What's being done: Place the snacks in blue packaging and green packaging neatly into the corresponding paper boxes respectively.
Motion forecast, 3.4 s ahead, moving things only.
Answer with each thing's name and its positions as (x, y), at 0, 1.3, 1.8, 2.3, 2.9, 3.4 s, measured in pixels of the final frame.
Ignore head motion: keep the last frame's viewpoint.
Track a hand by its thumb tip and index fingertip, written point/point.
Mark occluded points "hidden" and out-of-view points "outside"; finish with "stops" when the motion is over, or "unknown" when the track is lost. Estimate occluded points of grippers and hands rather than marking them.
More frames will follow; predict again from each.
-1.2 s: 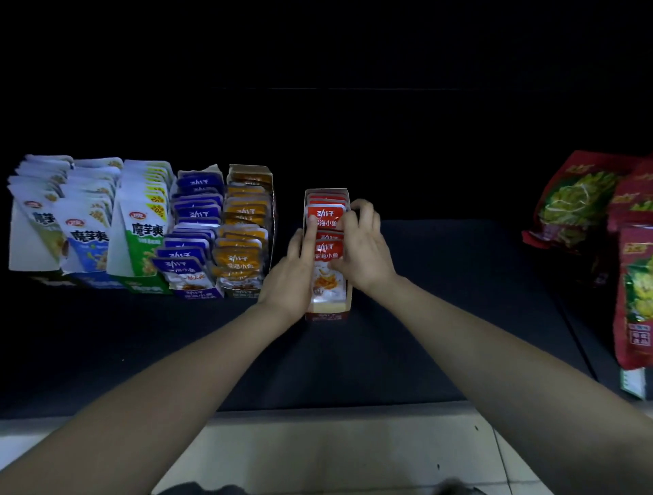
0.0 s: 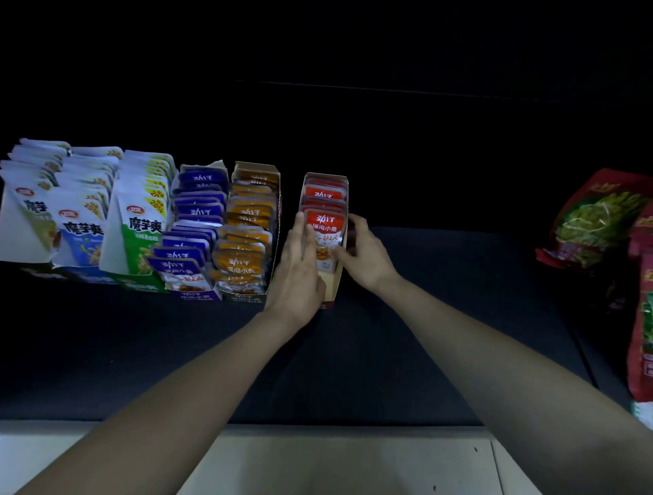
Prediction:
left hand: (315, 273)/(307, 217) (319, 279)/(306, 225) (315, 276)/(294, 226) (320, 284)/(293, 229) (318, 264)/(291, 214) (317, 264)/(297, 210)
right hand: (331, 244)/(347, 213) (332, 241)/(357, 204) (326, 244)/(341, 209) (326, 234)/(340, 207) (318, 243)/(335, 197) (319, 252)/(337, 191)

